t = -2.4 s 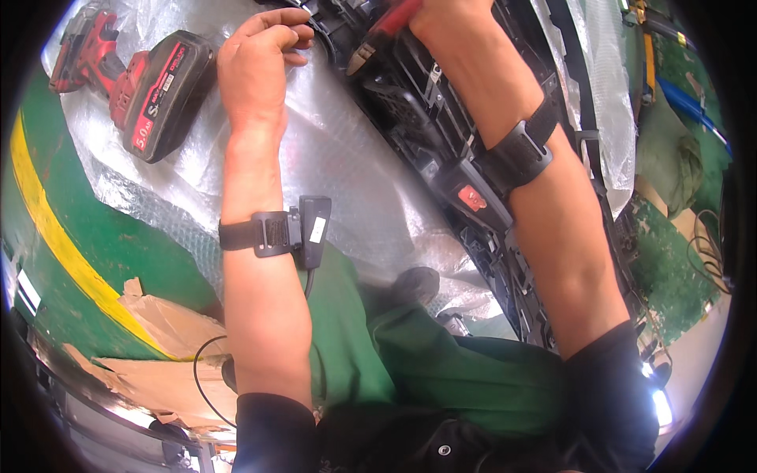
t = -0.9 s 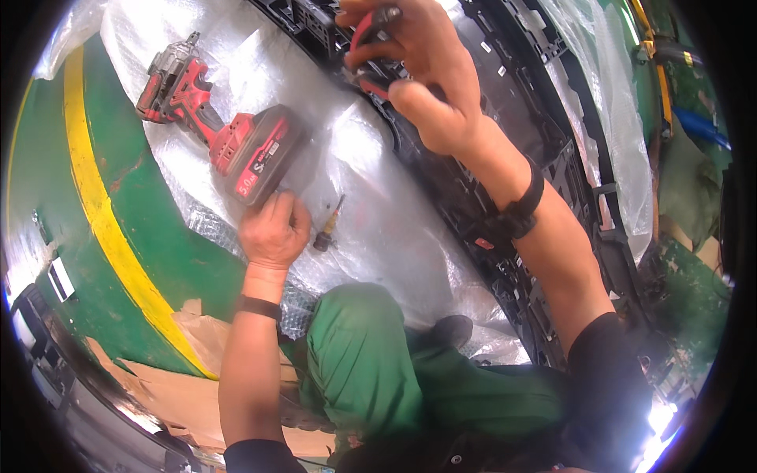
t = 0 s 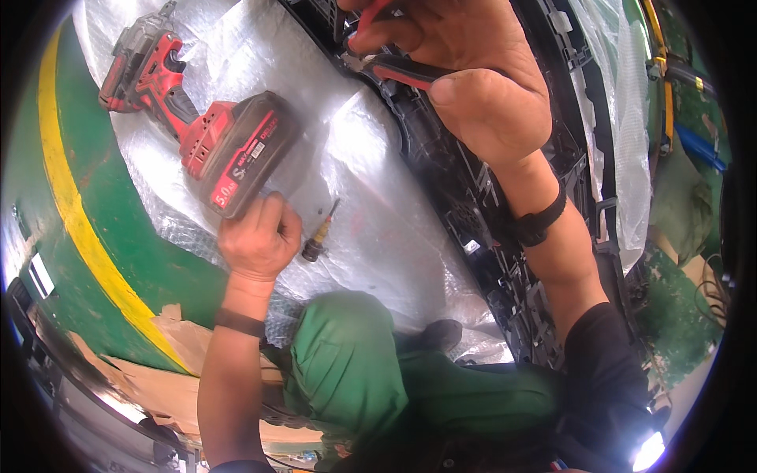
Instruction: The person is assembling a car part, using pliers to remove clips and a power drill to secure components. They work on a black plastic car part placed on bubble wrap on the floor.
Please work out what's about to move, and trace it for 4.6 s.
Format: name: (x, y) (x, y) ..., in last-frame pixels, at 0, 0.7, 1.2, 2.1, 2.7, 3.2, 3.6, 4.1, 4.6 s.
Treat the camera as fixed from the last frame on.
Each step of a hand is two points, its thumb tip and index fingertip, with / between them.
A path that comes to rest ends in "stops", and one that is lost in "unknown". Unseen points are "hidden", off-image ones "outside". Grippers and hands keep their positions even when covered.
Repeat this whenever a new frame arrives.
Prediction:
red and black handled cutting pliers: (381, 50) (378, 46) (388, 35) (407, 29) (426, 51) (432, 77) (422, 78) (420, 78) (415, 96)
right hand: (460, 95)/outside (458, 63)/outside outside outside (468, 54)/(426, 12) (431, 65)/(415, 94) (446, 90)/(429, 102) (425, 92)/(428, 109) (450, 114)/(443, 75)

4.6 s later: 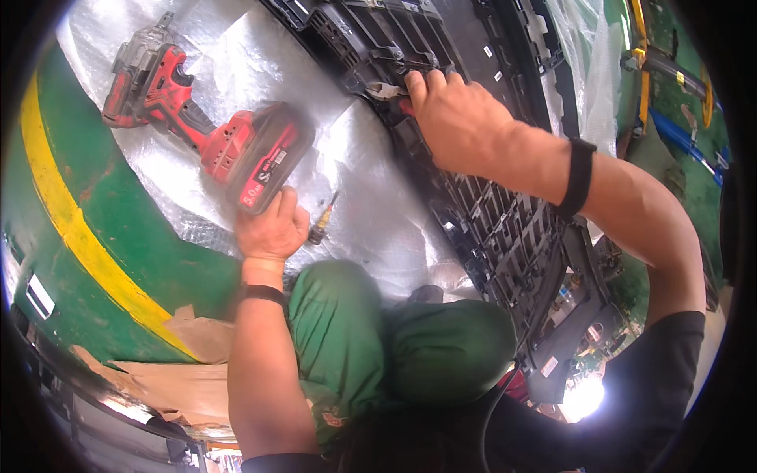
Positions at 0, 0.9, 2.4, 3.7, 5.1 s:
red and black handled cutting pliers: (400, 99) outside outside outside hidden
left hand: (288, 200)/(287, 193) (298, 203)/(293, 191) stops
right hand: (430, 116)/(425, 80) outside outside outside unknown

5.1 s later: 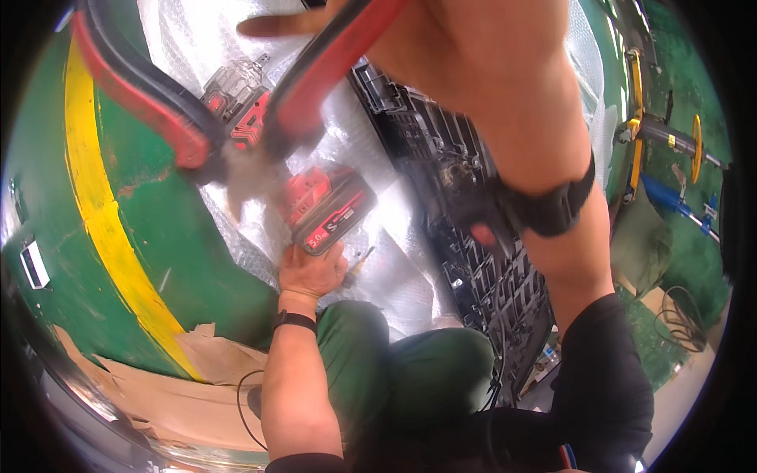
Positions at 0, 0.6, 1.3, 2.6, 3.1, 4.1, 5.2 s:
red and black handled cutting pliers: (242, 106) (404, 21) (378, 11) (468, 52) (538, 52) (369, 239) (391, 31)
left hand: (338, 253)/(334, 248) (336, 255)/(333, 248) (330, 257)/(328, 249) (343, 256)/(339, 250) (343, 254)/(340, 248) (334, 243)/(363, 232) (378, 40)/(415, 38)
right hand: outside outside outside (530, 49)/(499, 30) (576, 97)/(482, 64) (407, 293)/(400, 270) (388, 11)/(397, 22)

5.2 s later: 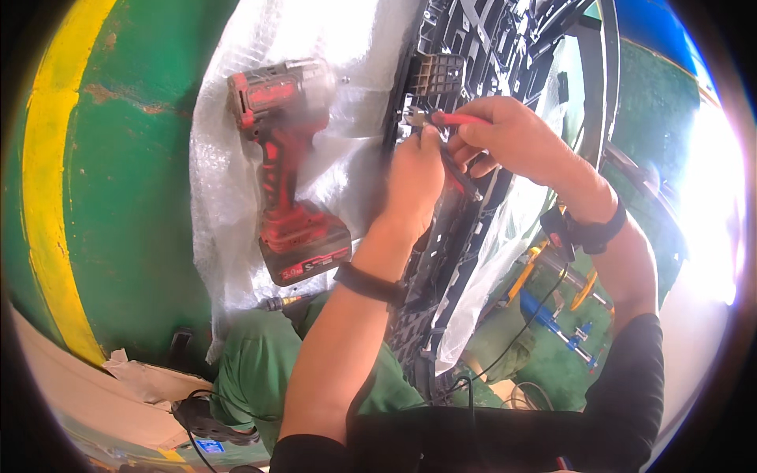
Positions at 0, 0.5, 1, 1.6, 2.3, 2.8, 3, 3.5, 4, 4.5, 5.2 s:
red and black handled cutting pliers: (444, 132) (439, 133) (436, 129) (431, 122) (428, 124) (463, 128) (464, 153) (415, 151) (402, 153) (396, 153) (426, 152)
left hand: (424, 127)/(448, 143) (421, 125)/(446, 139) (416, 119)/(443, 124) (424, 116)/(446, 118) (241, 154)/(231, 140) (243, 153)/(234, 144) (236, 154)/(223, 152) (221, 161)/(200, 176) (215, 171)/(190, 173) (231, 170)/(198, 177) (227, 168)/(199, 175)
right hand: (467, 130)/(456, 132) (463, 126)/(456, 121) (474, 155)/(465, 112) (466, 152)/(458, 134) (470, 151)/(465, 138) (485, 160)/(456, 147) (475, 188)/(448, 174) (430, 191)/(421, 194) (419, 202)/(413, 206) (413, 195)/(410, 189) (432, 190)/(416, 179)

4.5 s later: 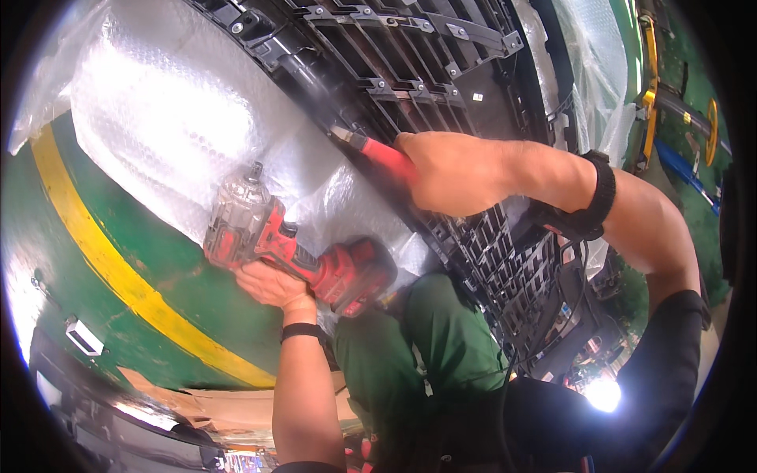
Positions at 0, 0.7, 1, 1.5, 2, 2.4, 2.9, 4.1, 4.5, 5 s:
red and black handled cutting pliers: (378, 154) (401, 140) (401, 159) (397, 151) (400, 147) (415, 109) (402, 123) (328, 11) (315, 9) (270, 25)
left hand: (279, 244)/(262, 265) (276, 243)/(261, 263) (278, 242)/(262, 262) (285, 241)/(265, 262) (287, 241)/(267, 262) (286, 242)/(264, 262) (284, 240)/(263, 260) (291, 243)/(278, 260) stops
right hand: (420, 192)/(423, 176) (426, 190)/(413, 173) (442, 212)/(428, 199) (438, 198)/(434, 181) (428, 174)/(422, 158) (419, 156)/(413, 141) (413, 175)/(407, 160) (385, 44)/(374, 38) outside (284, 22)/outside

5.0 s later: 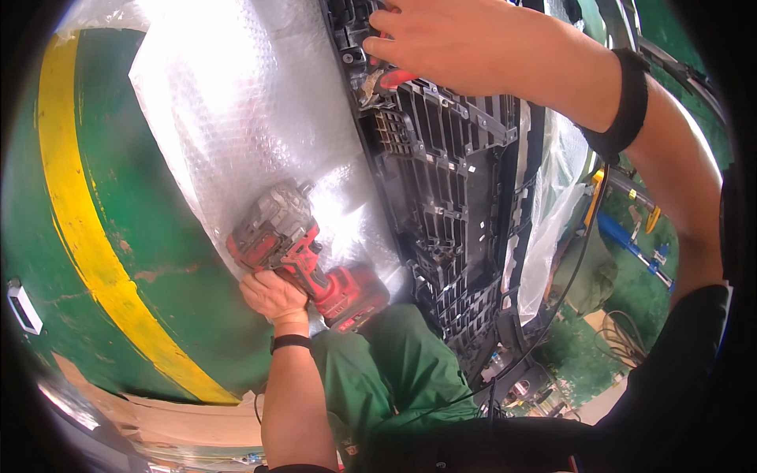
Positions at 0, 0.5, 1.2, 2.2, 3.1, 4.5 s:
red and black handled cutting pliers: (390, 76) (366, 86) (381, 82) (414, 67) (382, 50) (369, 64)
right hand: (407, 82)/(414, 46) (394, 64)/(390, 46) (421, 60)/(402, 38) (423, 59)/(397, 47) outside (367, 18)/outside

